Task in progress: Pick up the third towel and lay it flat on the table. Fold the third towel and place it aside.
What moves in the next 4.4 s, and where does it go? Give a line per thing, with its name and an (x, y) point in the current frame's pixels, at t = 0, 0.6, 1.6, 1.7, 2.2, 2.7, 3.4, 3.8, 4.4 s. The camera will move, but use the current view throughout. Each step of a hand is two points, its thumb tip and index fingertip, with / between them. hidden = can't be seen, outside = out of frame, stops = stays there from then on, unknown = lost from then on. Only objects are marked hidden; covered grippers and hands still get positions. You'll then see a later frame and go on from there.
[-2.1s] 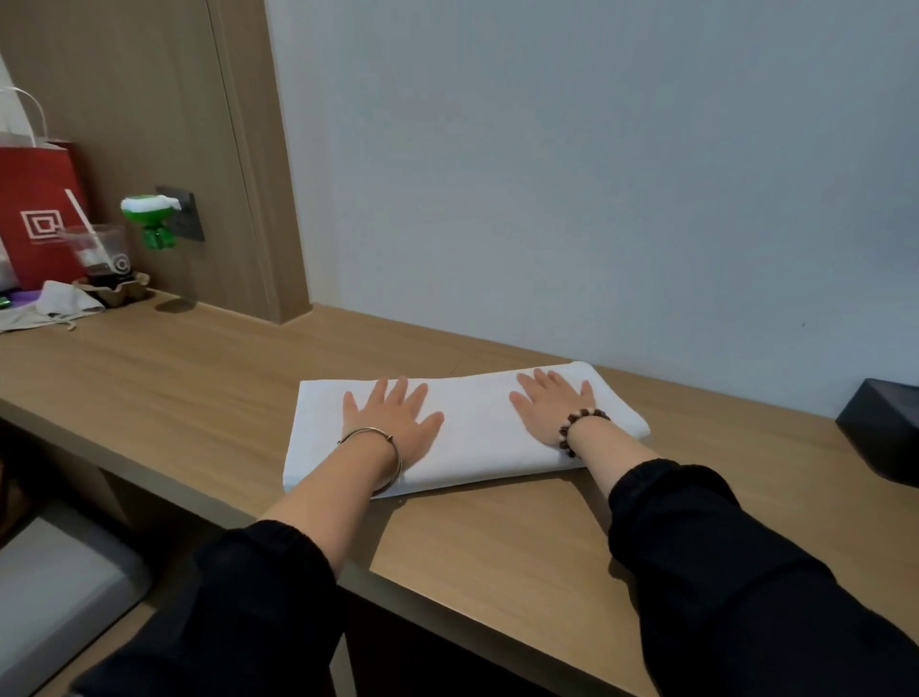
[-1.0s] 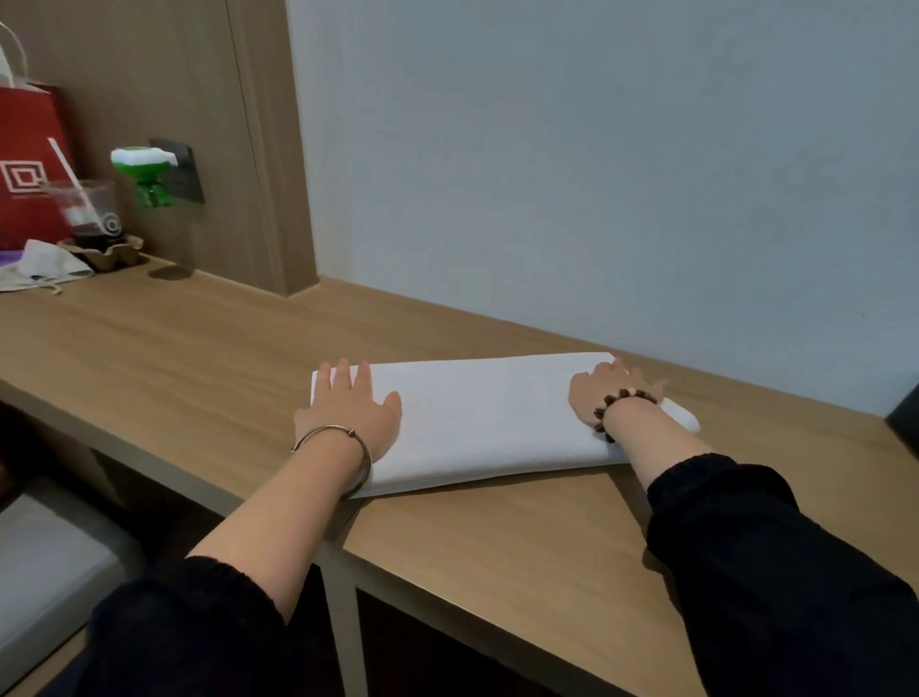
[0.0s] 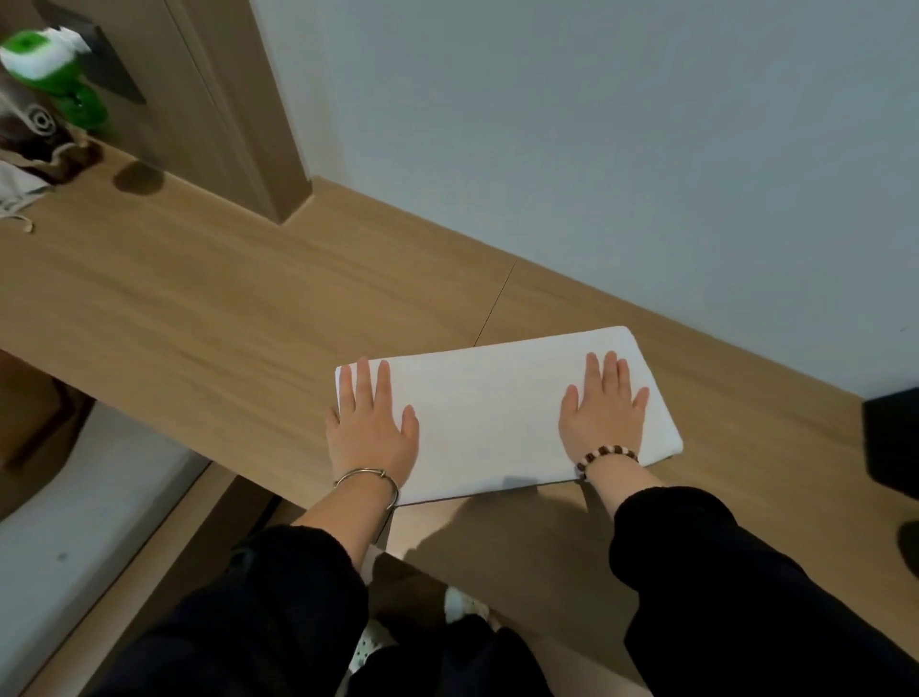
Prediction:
folded white towel: (498, 417) (494, 417) outside outside outside outside outside outside outside
left hand: (404, 403)/(376, 360) (456, 409)/(444, 352) outside outside outside unknown
right hand: (573, 386)/(595, 353) (512, 394)/(503, 346) (38, 468)/(32, 444) outside outside outside outside outside outside

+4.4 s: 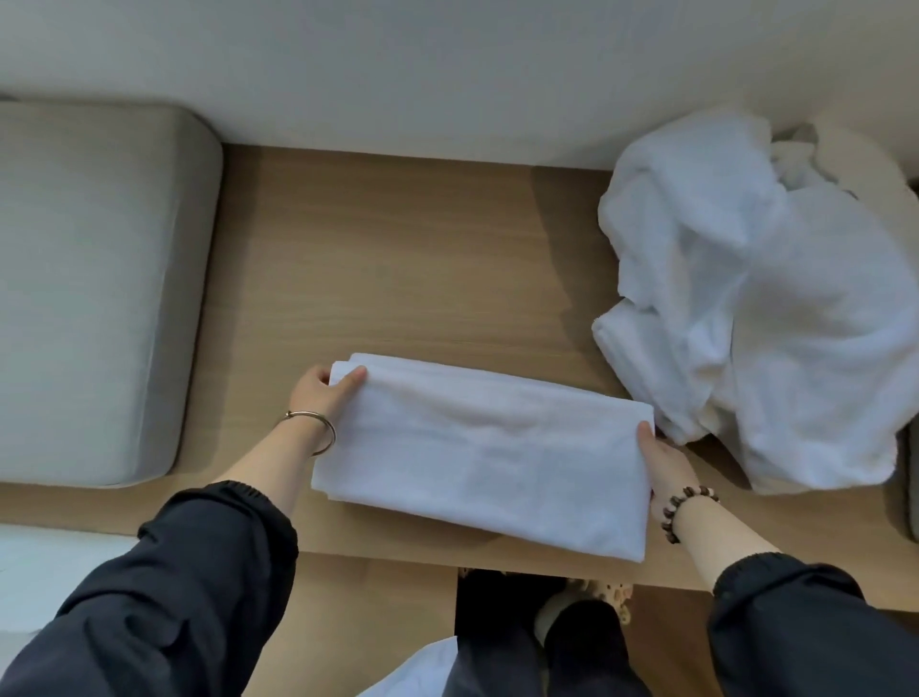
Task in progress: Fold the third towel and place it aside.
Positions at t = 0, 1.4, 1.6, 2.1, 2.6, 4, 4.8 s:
folded white towel: (485, 454) (495, 443) (488, 442) (463, 442) (454, 444) (480, 438) (495, 427)
left hand: (360, 368)/(345, 384) (379, 354)/(370, 375) (369, 348)/(368, 374) (371, 383)/(364, 392) (372, 415)/(367, 418) (337, 411)/(331, 418) (473, 413)/(458, 365)
right hand: (636, 418)/(618, 445) (646, 407)/(655, 419) (626, 425)/(656, 409) (417, 336)/(431, 366) (414, 344)/(422, 355) (420, 333)/(438, 362) (527, 404)/(540, 359)

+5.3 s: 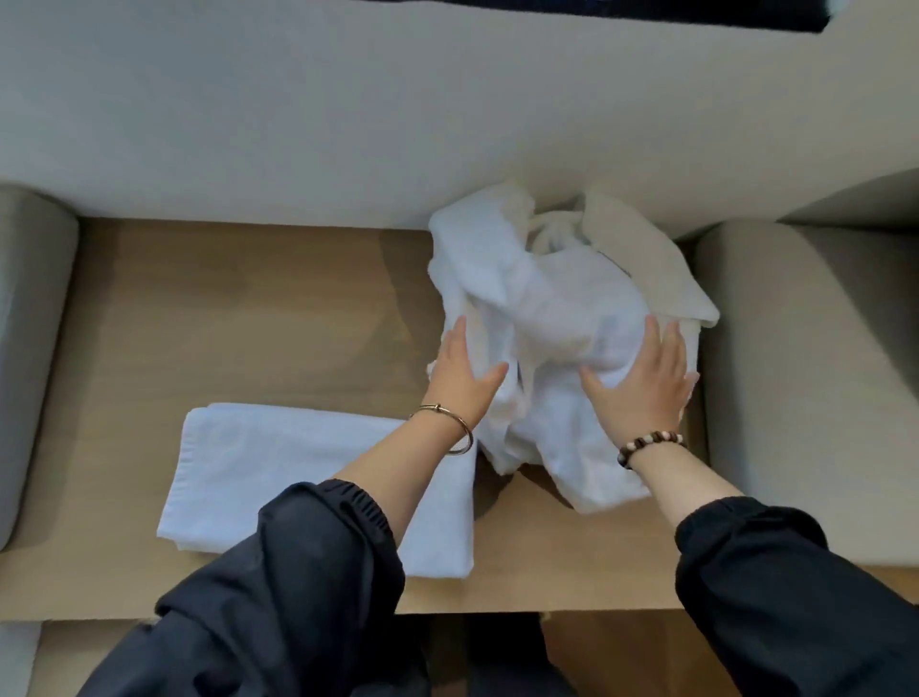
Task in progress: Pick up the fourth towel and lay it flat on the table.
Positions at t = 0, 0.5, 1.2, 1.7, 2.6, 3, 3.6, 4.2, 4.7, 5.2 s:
large crumpled white towel: (563, 331) (555, 335) (695, 289) outside hidden hidden hidden outside outside outside
left hand: (504, 361)/(460, 314) (552, 313)/(472, 296) (849, 175)/(792, 157) unknown
right hand: (583, 366)/(651, 317) (618, 370)/(610, 306) outside unknown

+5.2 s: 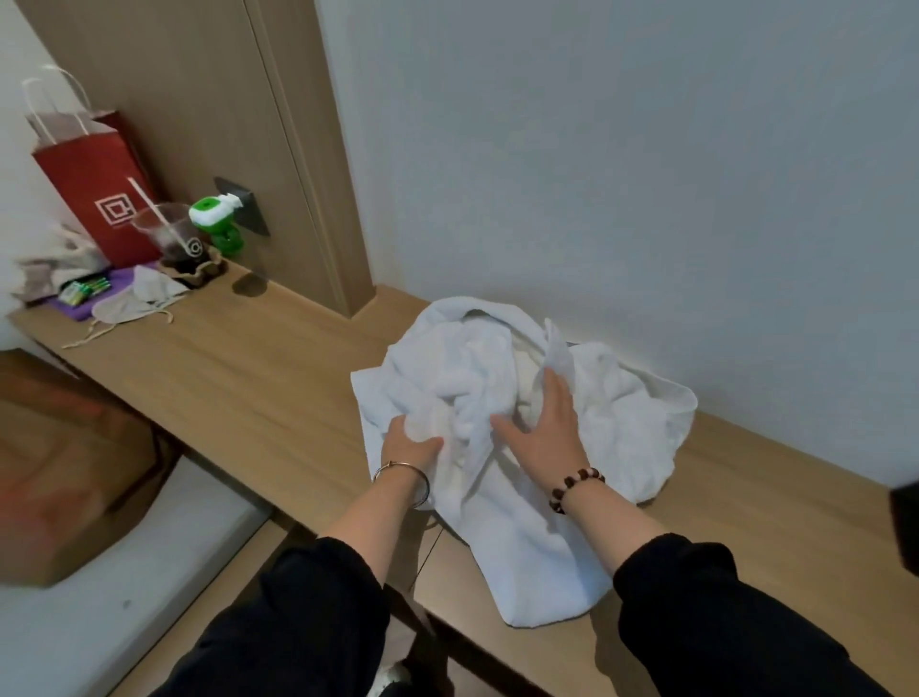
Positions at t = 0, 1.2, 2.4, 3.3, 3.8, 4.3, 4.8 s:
large crumpled white towel: (510, 438) (446, 429) (479, 459) (476, 440) (482, 473) (473, 478) (465, 476)
left hand: (440, 437)/(410, 417) (478, 382)/(476, 331) (458, 449)/(474, 427) (462, 391)/(458, 391) (489, 456)/(481, 435) (439, 429)/(435, 401) (416, 412)/(436, 399)
right hand: (495, 415)/(549, 369) (490, 465)/(508, 454) (578, 534)/(591, 537) (581, 557)/(601, 541) (597, 538)/(598, 471) (575, 528)/(574, 538) (549, 446)/(544, 441)

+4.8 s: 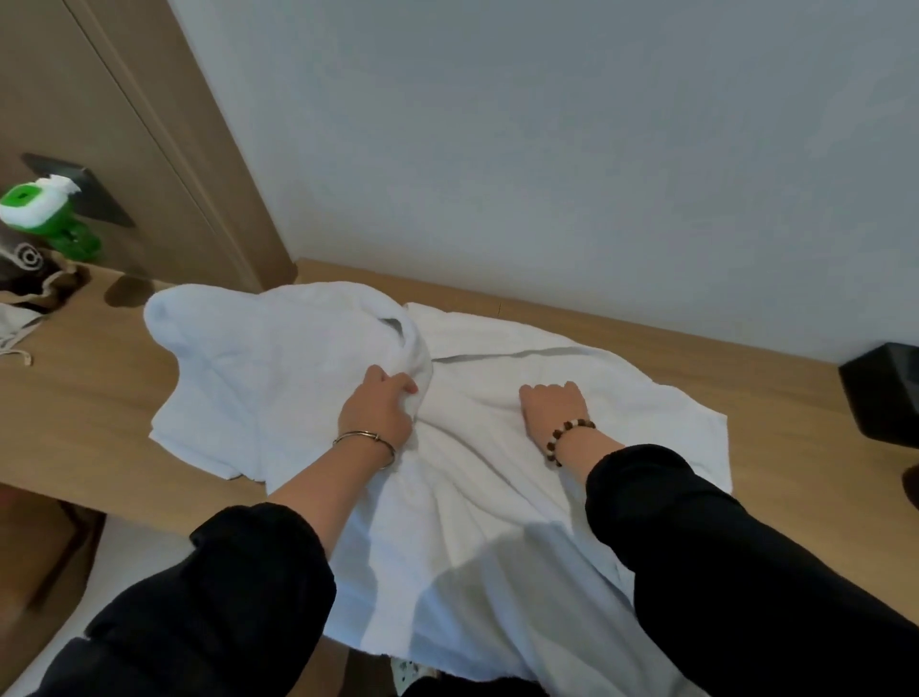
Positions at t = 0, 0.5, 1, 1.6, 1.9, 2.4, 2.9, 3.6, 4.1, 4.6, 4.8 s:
large crumpled white towel: (459, 460) (501, 465) (518, 478) (567, 494) (531, 484) (480, 457) (452, 460) (426, 467) (441, 464) (467, 518) (468, 532)
left hand: (389, 406)/(407, 385) (353, 338)/(357, 322) (464, 381)/(474, 362) (436, 352)/(465, 317) (456, 376)/(456, 321) (262, 400)/(253, 358) (300, 491)/(275, 483) (226, 440)/(246, 463) (276, 505)/(306, 498) outside outside
right hand: (538, 405)/(530, 400) (661, 458)/(653, 464) (590, 431)/(570, 407) (725, 464)/(721, 446) (523, 429)/(522, 362) (593, 379)/(583, 364) (459, 371)/(468, 367) (477, 434)/(465, 398) (432, 464)/(409, 428) (497, 450)/(483, 415) (483, 460)/(466, 422)

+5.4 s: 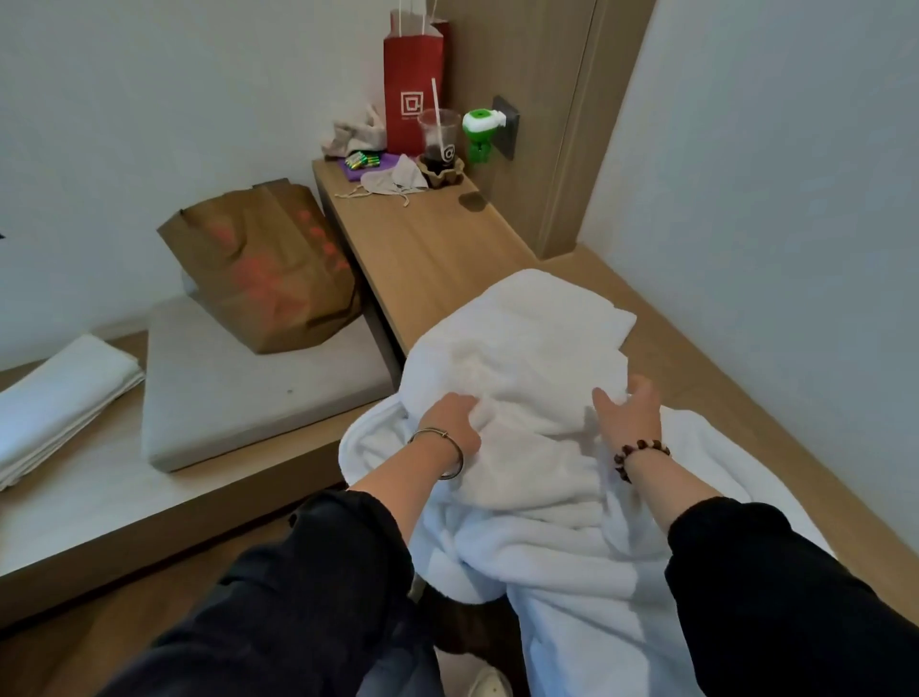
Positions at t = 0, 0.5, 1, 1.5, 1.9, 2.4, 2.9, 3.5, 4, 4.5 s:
large crumpled white towel: (546, 474) (530, 456) (536, 459) (530, 408) (538, 418) (516, 381) (514, 400) (587, 439) stops
left hand: (466, 429)/(474, 394) (449, 348)/(448, 332) (518, 398)/(555, 394) (514, 344)/(527, 358) (474, 281)/(473, 292) (447, 251)/(479, 284) (339, 271)/(307, 243) (572, 438)/(567, 384) (581, 430)/(577, 382) (482, 332)/(488, 301)
right hand: (596, 387)/(619, 380) (603, 376)/(603, 369) (553, 338)/(599, 365) (592, 327)/(564, 294) (665, 263)/(654, 270) (590, 211)/(654, 206) (571, 395)/(594, 368) (668, 431)/(677, 423) (690, 416)/(710, 394) (563, 344)/(579, 313)

